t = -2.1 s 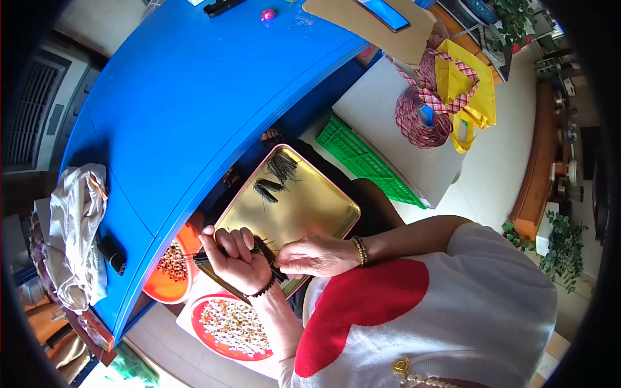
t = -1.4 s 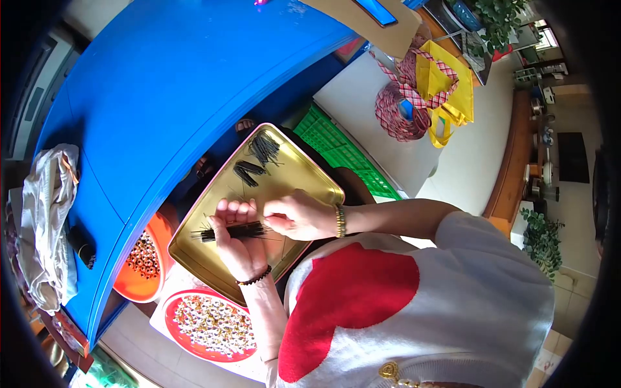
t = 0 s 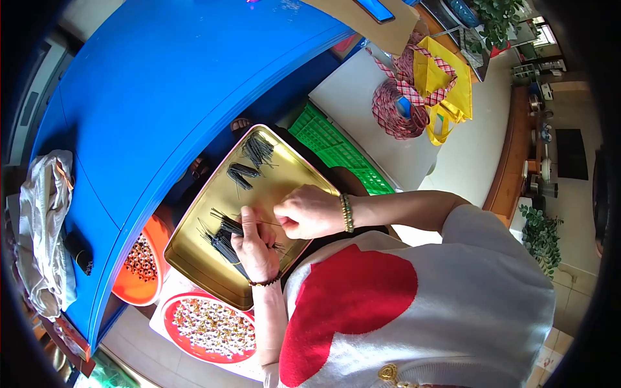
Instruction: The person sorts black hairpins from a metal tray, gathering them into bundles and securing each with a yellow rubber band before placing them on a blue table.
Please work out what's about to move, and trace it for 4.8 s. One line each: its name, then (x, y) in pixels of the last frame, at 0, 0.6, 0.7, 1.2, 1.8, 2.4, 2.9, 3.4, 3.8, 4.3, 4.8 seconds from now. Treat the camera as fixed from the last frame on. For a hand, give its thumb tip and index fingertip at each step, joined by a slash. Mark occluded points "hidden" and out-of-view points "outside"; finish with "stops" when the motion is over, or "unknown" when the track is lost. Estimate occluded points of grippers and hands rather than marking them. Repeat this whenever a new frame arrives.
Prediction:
small bunch of black hairpin wires: (238, 229) (230, 232) (233, 230) (250, 227) (248, 218) (272, 213) (290, 224) (276, 214) (273, 220) (275, 225) (266, 212)
left hand: (244, 210)/(254, 212) (211, 217)/(237, 218) (224, 213)/(247, 218) (260, 212)/(257, 208) (265, 192)/(263, 211) (293, 224)/(283, 198) (262, 238)/(250, 221) (262, 225)/(269, 214) (273, 228)/(288, 221) (274, 233)/(268, 213) (267, 227)/(280, 233)
right hand: (288, 225)/(291, 223) (261, 184)/(250, 208) (259, 181)/(259, 207) (268, 263)/(201, 196) (254, 219)/(228, 160) (258, 234)/(243, 214) (267, 226)/(245, 208) (257, 212)/(234, 207) (245, 213)/(232, 206) (250, 229)/(231, 210) (250, 223)/(236, 211)

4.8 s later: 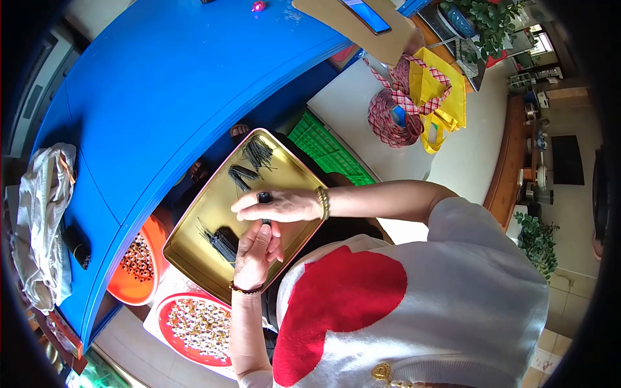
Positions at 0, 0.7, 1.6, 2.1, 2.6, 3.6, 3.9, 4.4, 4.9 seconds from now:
small bunch of black hairpin wires: (265, 210) (272, 223) (266, 218) (201, 182) (239, 215) (295, 257) (293, 247) (285, 241) (287, 248)
left hand: (265, 225)/(277, 232) (275, 232)/(278, 237) (265, 223)/(268, 227) (209, 188)/(206, 195) (226, 225)/(226, 214) (285, 259)/(291, 243) (287, 248)/(290, 236) (283, 244)/(283, 227) (286, 250)/(287, 240)
right hand: (250, 220)/(236, 209) (285, 226)/(288, 218) (275, 219)/(283, 217) (229, 186)/(220, 175) (235, 205)/(253, 197) (303, 268)/(322, 279) (295, 256)/(308, 269) (291, 249)/(308, 261) (295, 251)/(319, 262)

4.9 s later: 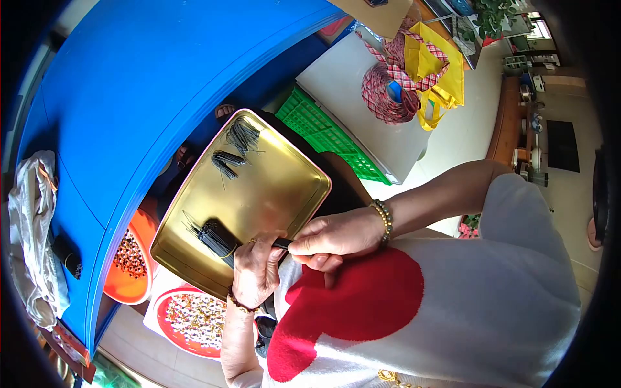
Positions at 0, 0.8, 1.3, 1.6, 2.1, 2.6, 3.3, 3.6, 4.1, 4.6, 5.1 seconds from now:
small bunch of black hairpin wires: (281, 243) (277, 236) (276, 257) (271, 256) (268, 259) (251, 262) (260, 246) (254, 246) (272, 270) hidden hidden
left hand: (280, 245)/(281, 233) (268, 236)/(264, 227) (254, 251)/(273, 248) (233, 235)/(265, 254) (231, 237)/(261, 256) (215, 240)/(242, 258) (231, 232)/(270, 237) (219, 220)/(275, 207) (236, 238)/(274, 257) (210, 251)/(253, 270) (207, 244)/(249, 263)
right hand: (290, 249)/(317, 260) (291, 255)/(314, 248) (295, 268)/(298, 257) (290, 269)/(295, 254) (284, 274)/(295, 259) (268, 279)/(281, 262) (278, 255)/(294, 252) (270, 249)/(295, 252) (286, 262)/(264, 248) (278, 278)/(268, 264) (293, 274)/(286, 262)

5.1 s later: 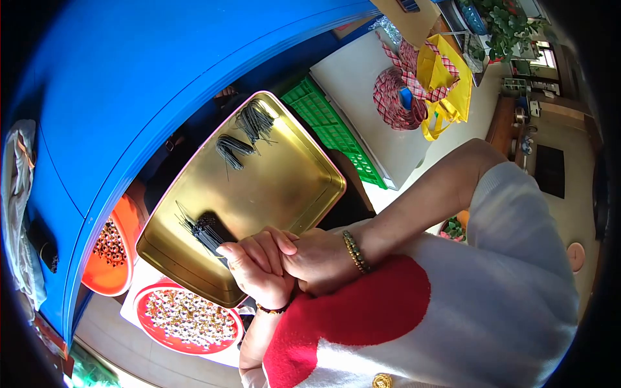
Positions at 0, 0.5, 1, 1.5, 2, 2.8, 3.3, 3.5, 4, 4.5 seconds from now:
small bunch of black hairpin wires: hidden hidden (249, 249) (242, 209) (243, 237) (256, 244) (257, 237) (258, 234) (259, 226) (226, 179)
left hand: (214, 250)/(261, 272) (230, 223)/(269, 247) (192, 229)/(252, 245) (211, 243)/(210, 219) (174, 206)/(219, 192) (172, 219)/(220, 241) (174, 228)/(226, 251) (175, 234)/(229, 253) (174, 200)/(215, 213) (188, 194)/(193, 172)
right hand: (303, 282)/(295, 268) (293, 270)/(289, 260) (265, 251)/(266, 241) (257, 217)/(267, 222) (259, 238)/(261, 239) (260, 249)/(269, 231) (262, 246)/(272, 237) (263, 247)/(272, 239) (260, 233)/(273, 229) (235, 184)/(238, 199)

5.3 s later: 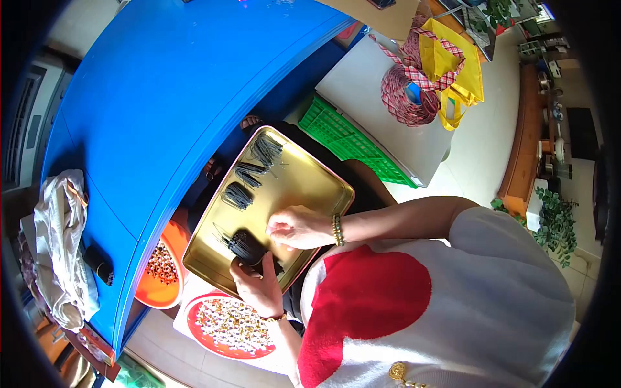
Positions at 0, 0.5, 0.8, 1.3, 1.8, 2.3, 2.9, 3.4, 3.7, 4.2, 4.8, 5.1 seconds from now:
large rubber-banded bundle of black hairpin wires: (251, 251) (252, 257) (251, 267) (257, 260) (253, 263) (255, 265) (251, 270) (254, 271) (245, 276) (239, 264) stops
small bunch of black hairpin wires: hidden hidden hidden hidden (246, 239) (242, 241) (232, 244) (213, 212) (225, 187) (278, 231) (280, 245) (275, 230)
left hand: (268, 256)/(240, 259) (265, 267)/(253, 256) (272, 264)/(250, 250) (281, 256)/(256, 248) (272, 257)/(251, 247) (270, 257)/(252, 247) (269, 256)/(253, 248) (270, 255)/(266, 253) (254, 260)/(248, 262) (256, 273)/(233, 275) (268, 254)/(259, 245) (293, 236)/(263, 220)
right hand: (273, 235)/(273, 235) (256, 245)/(259, 239) (256, 261)/(256, 255) (269, 246)/(272, 244) (253, 242)/(259, 239) (247, 249)/(248, 242) (234, 249)/(233, 245) (208, 212)/(207, 223) (216, 202)/(223, 208) (256, 248)/(266, 244) (262, 255)/(270, 245) (250, 239)/(264, 238)

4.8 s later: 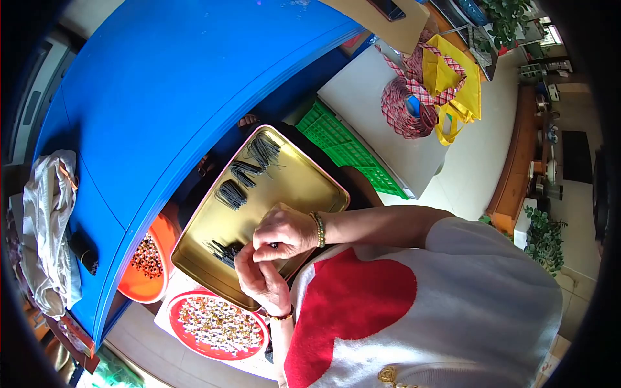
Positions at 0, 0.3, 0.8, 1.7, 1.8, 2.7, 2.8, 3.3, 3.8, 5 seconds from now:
small bunch of black hairpin wires: (274, 245) (270, 230) (274, 224) (268, 232) (268, 231) (271, 222) (270, 220) (264, 216) (264, 232) (274, 232)
left hand: (260, 254)/(251, 244) (287, 237)/(258, 219) (277, 227)/(269, 219) (278, 227)/(275, 218) (273, 226)/(277, 222) (269, 230)/(290, 227) (268, 229)/(286, 225) (267, 232)/(280, 239) (264, 240)/(263, 241) (257, 238)/(255, 227)
right hand: (255, 254)/(264, 245) (246, 237)/(259, 237) (243, 249)/(252, 241) (245, 186)/(253, 218) (243, 195)/(252, 224) (252, 213)/(266, 229) (253, 208)/(265, 229) (253, 187)/(245, 181) (280, 226)/(286, 218) (276, 223)/(292, 235)

